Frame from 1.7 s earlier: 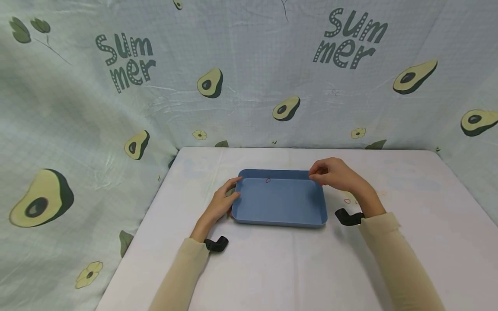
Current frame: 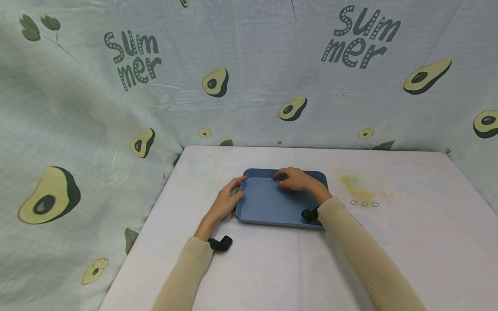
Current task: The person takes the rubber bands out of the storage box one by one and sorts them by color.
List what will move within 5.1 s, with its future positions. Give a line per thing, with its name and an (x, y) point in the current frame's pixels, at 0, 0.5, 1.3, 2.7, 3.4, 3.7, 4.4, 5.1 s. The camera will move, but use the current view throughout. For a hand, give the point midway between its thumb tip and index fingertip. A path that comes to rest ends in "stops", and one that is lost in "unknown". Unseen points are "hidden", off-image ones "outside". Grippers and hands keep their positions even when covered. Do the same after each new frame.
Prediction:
small pink rubber band: (273, 181) (276, 182) (275, 183) (274, 186) (276, 187) (278, 186) (284, 182) (308, 178)
right hand: (272, 181) (273, 184) (272, 185) (272, 186) (274, 187) (275, 186) (282, 182) (306, 178)

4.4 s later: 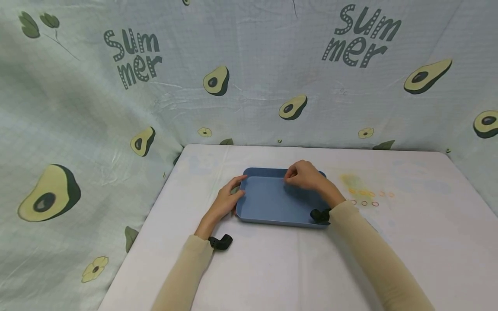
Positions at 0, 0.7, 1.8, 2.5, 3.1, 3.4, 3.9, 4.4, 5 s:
small pink rubber band: (284, 181) (307, 178) (371, 188) (386, 201) stops
right hand: (282, 181) (306, 178) (370, 192) (385, 203) stops

